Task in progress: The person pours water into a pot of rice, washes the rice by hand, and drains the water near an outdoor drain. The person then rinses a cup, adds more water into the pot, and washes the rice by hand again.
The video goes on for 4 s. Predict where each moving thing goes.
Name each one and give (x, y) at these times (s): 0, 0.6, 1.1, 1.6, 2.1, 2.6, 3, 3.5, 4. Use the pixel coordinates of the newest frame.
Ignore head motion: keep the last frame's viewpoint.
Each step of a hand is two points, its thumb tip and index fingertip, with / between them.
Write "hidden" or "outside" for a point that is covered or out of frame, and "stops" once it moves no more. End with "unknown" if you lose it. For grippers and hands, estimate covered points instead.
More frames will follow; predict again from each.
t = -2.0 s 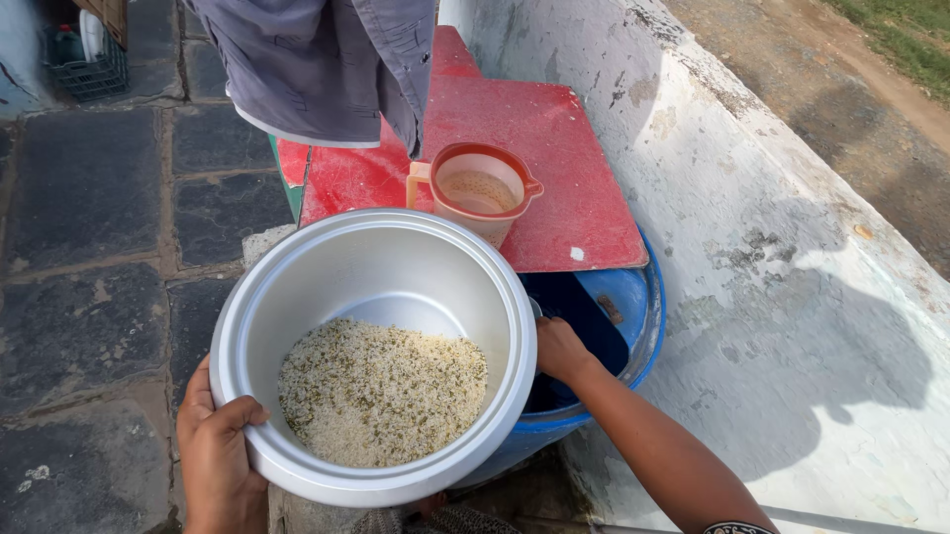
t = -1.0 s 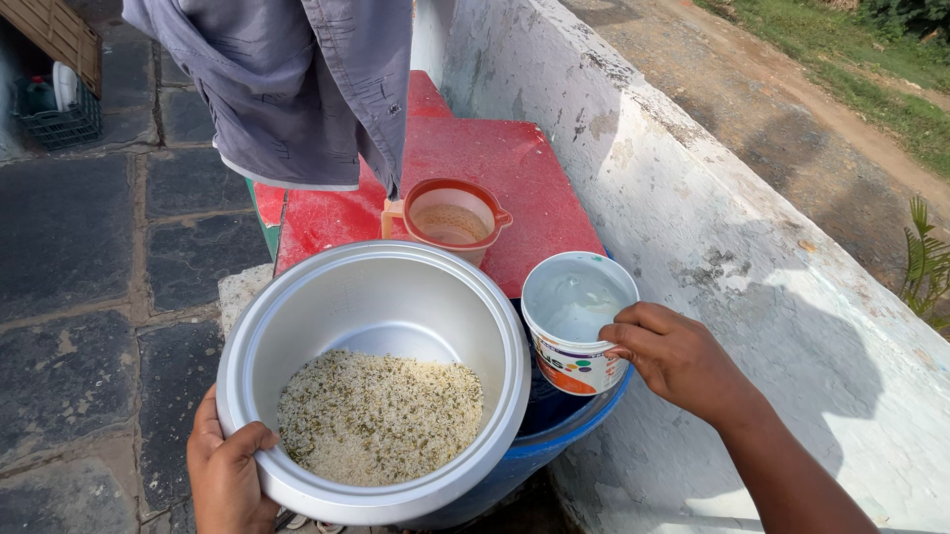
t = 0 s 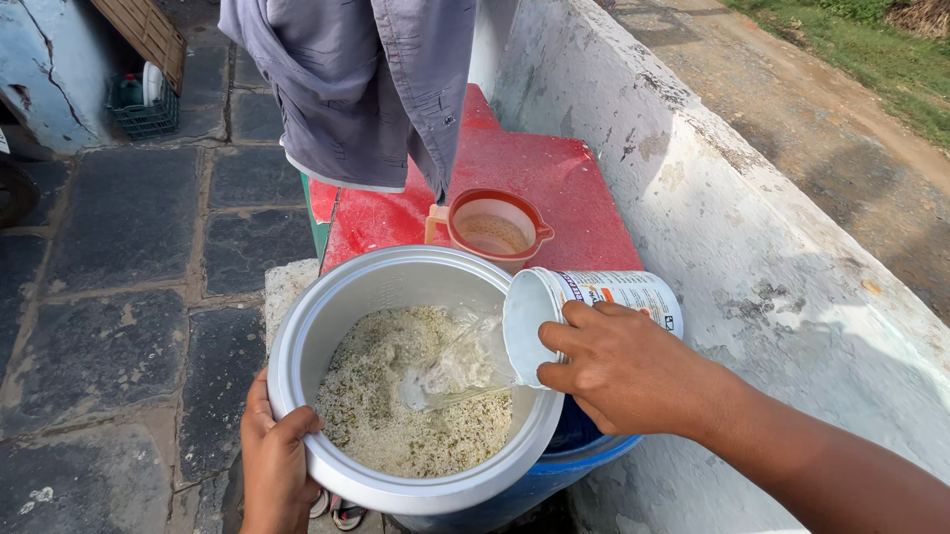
silver metal rice pot: (417, 380) (416, 389) (412, 394) (454, 410) (459, 447) (441, 430) (444, 432) (443, 433) (453, 435)
white printed plastic cup: (591, 319) (566, 304) (616, 225) (588, 248) stops
left hand: (313, 419)/(287, 363) (310, 433)/(286, 369) (313, 442)/(277, 385) (340, 478)/(308, 405) (341, 498)/(332, 413) (336, 479)/(326, 397) (349, 475)/(334, 394) (346, 462)/(338, 386) (343, 465)/(342, 389)
right hand: (577, 391)/(558, 382) (550, 378)/(552, 371) (633, 231)/(639, 219) (453, 510)/(413, 509) (422, 433)/(411, 408) outside/(431, 469) (416, 399)/(444, 403) (483, 414)/(461, 352) outside/(445, 508)

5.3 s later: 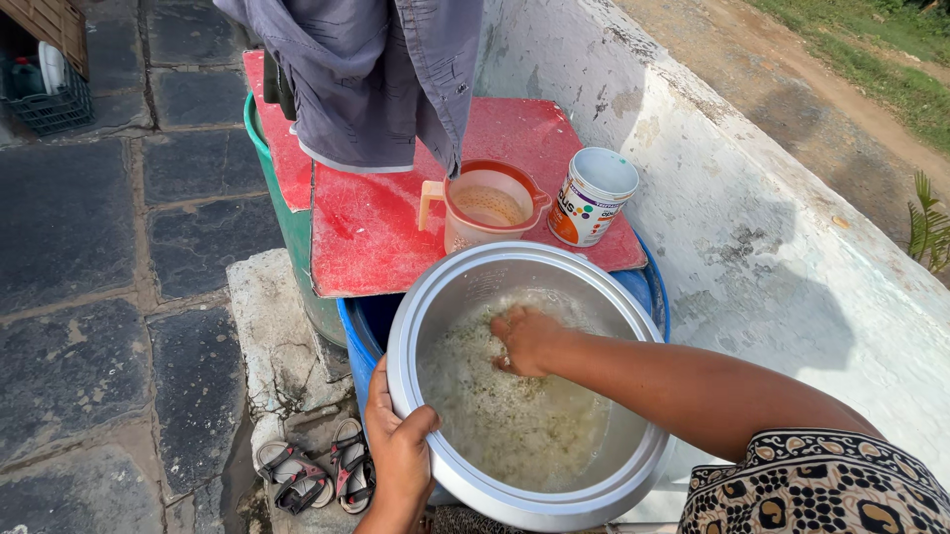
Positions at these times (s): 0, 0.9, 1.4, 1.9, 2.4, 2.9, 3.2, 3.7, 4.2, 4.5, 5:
right hand: (494, 368)/(498, 326) (489, 331)/(500, 338) (507, 382)/(458, 336) (566, 465)/(540, 457) (516, 393)/(493, 372) (474, 402)/(439, 384) (503, 360)/(506, 323) (473, 467)/(445, 451) (483, 331)/(480, 327) (505, 339)/(486, 323) (519, 460)/(454, 427)

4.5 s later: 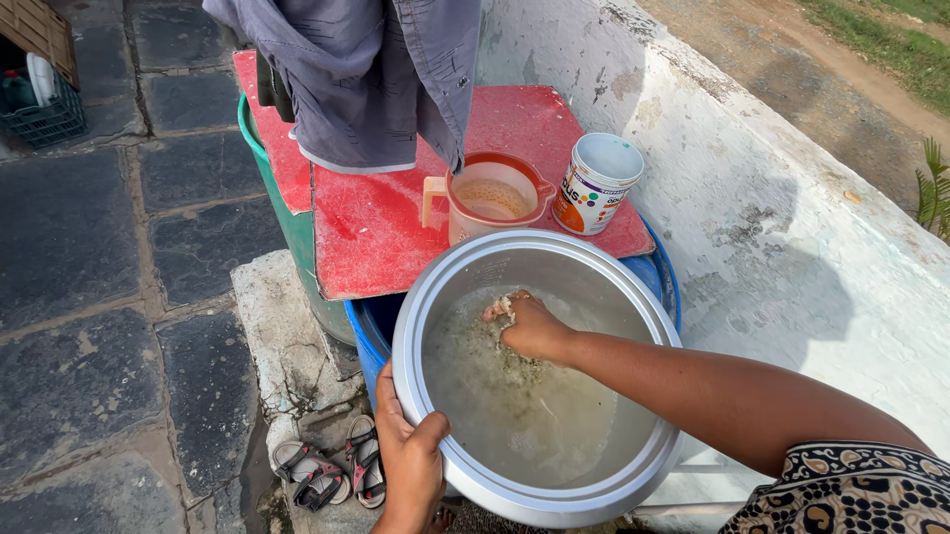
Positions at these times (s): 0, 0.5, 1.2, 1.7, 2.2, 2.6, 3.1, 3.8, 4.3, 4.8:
right hand: (510, 335)/(489, 320) (528, 457)/(461, 425) (492, 361)/(490, 356) (493, 430)/(450, 414) (514, 396)/(527, 338) (495, 451)/(475, 429) (496, 315)/(493, 307) (518, 470)/(467, 433) (497, 397)/(496, 403) (491, 445)/(459, 448)

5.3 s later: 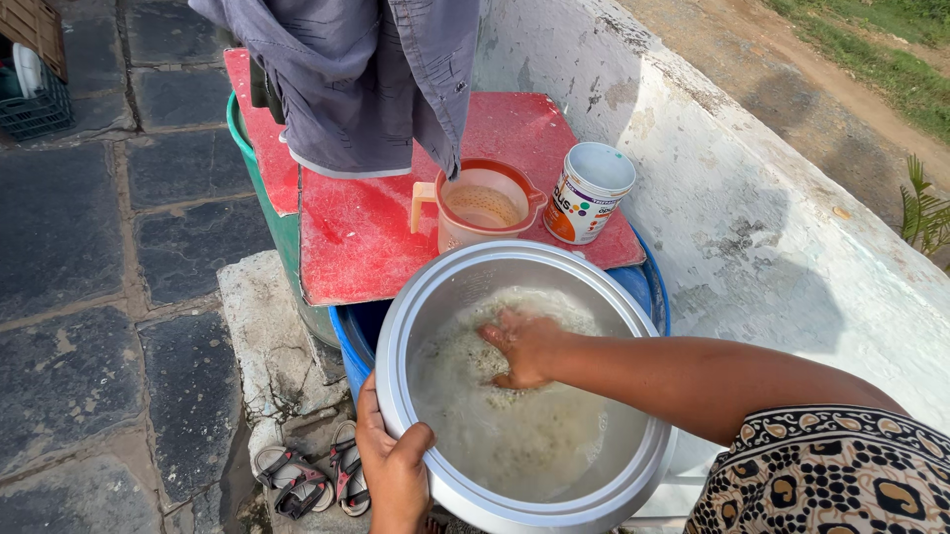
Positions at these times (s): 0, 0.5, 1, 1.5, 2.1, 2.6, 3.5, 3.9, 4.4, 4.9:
right hand: (493, 385)/(482, 326) (480, 476)/(457, 437) (486, 341)/(486, 345) (497, 405)/(449, 363) (512, 433)/(498, 410) (490, 418)/(482, 409) (511, 432)/(524, 369) (468, 420)/(456, 391) (498, 322)/(498, 315) (457, 340)/(455, 326)

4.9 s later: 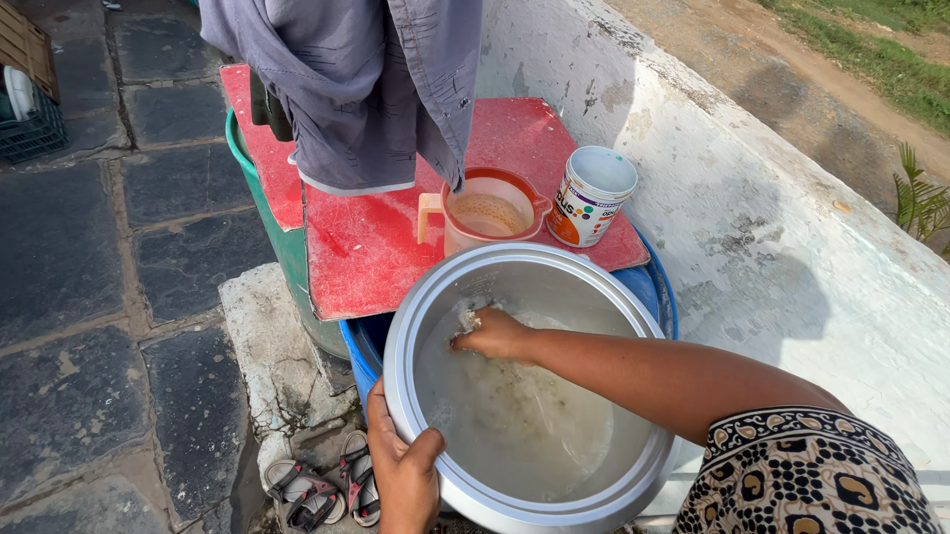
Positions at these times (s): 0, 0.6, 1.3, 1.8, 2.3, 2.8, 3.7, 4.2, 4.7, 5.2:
silver metal rice pot: (528, 387) (515, 387) (518, 395) (524, 391) (518, 385) (512, 384) (517, 402) (521, 411) (525, 415) (550, 448)
left hand: (433, 441)/(404, 370) (416, 430)/(388, 367) (417, 444)/(388, 373) (425, 453)/(394, 383) (418, 436)/(389, 369) (413, 438)/(380, 370) (408, 465)/(378, 387) (413, 483)/(380, 404) (420, 468)/(390, 400) (456, 512)/(415, 435)
right hand: (456, 348)/(453, 334) (510, 467)/(478, 446) (480, 401)/(449, 373) (477, 451)/(443, 412) (484, 370)/(480, 379) (560, 375)/(550, 363) (642, 397)/(642, 364) (655, 407)/(651, 374) (657, 408)/(651, 376) (691, 453)/(689, 422)

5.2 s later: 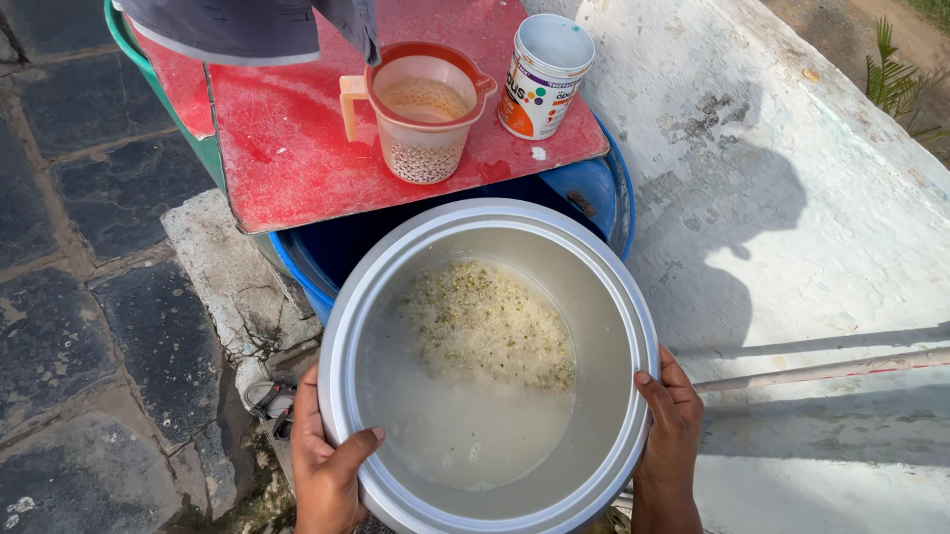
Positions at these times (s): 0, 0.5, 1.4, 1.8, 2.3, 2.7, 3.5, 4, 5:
silver metal rice pot: (488, 371) (570, 451) outside outside outside outside outside outside outside
left hand: (378, 436)/(339, 359) (441, 484)/(439, 383) (471, 510)/(491, 461) (480, 508)/(502, 472) (515, 514)/(530, 490) (488, 506)/(502, 487) (517, 522)/(513, 511) (541, 505)/(540, 484) (554, 512)/(549, 498)
right hand: (641, 375)/(645, 343) outside/(730, 500) outside outside outside outside outside outside outside

